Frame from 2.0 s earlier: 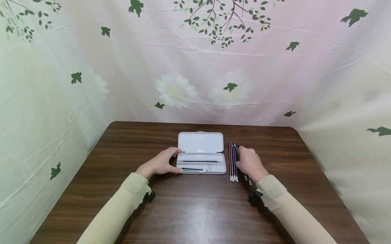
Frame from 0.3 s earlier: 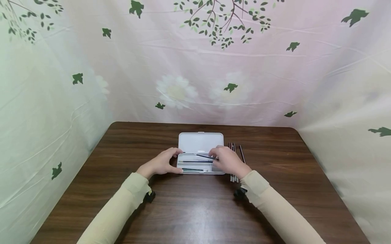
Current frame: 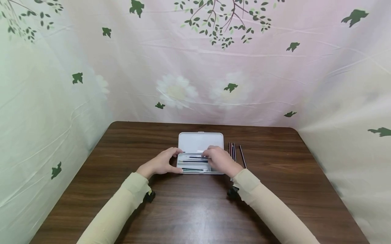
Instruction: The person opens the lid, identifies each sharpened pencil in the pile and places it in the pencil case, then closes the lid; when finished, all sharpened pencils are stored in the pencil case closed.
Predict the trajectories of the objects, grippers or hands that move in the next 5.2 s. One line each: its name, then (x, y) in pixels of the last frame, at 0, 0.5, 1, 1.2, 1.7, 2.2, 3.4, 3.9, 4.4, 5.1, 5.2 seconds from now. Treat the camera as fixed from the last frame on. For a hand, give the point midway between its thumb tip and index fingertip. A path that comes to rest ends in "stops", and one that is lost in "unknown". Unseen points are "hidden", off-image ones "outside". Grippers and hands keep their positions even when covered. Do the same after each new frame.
dark sharpened pencil: (234, 162) (234, 162) (234, 162) (234, 162) (234, 162) (234, 162) (235, 162) (239, 160) (238, 159) (218, 157) (214, 157)
right hand: (208, 159) (201, 157) (212, 157) (220, 157) (238, 161) (236, 161) (238, 162) (242, 160) (241, 160) (225, 158) (222, 158)

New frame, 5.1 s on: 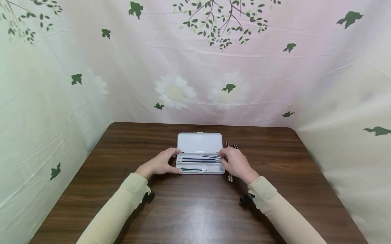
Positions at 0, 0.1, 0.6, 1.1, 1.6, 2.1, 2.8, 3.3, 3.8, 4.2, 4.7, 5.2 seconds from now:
white pencil case: (200, 155) (200, 155) (200, 155) (200, 155) (200, 155) (200, 154) (200, 154) (200, 154) (201, 156) (200, 161) stops
dark sharpened pencil: (216, 157) (213, 157) (201, 156) (199, 156) (200, 157) (200, 157) (200, 157) (200, 157) (200, 157) (200, 157) hidden hidden
right hand: (223, 158) (221, 158) (213, 156) (205, 155) (213, 154) (225, 152) (227, 146) (227, 144) (224, 147) (227, 150) (225, 158) (223, 162)

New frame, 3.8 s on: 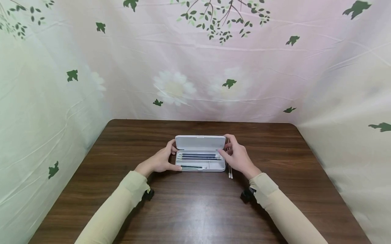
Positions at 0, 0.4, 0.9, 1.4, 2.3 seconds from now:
right hand: (225, 144) (227, 147) (225, 155) (223, 159) unknown

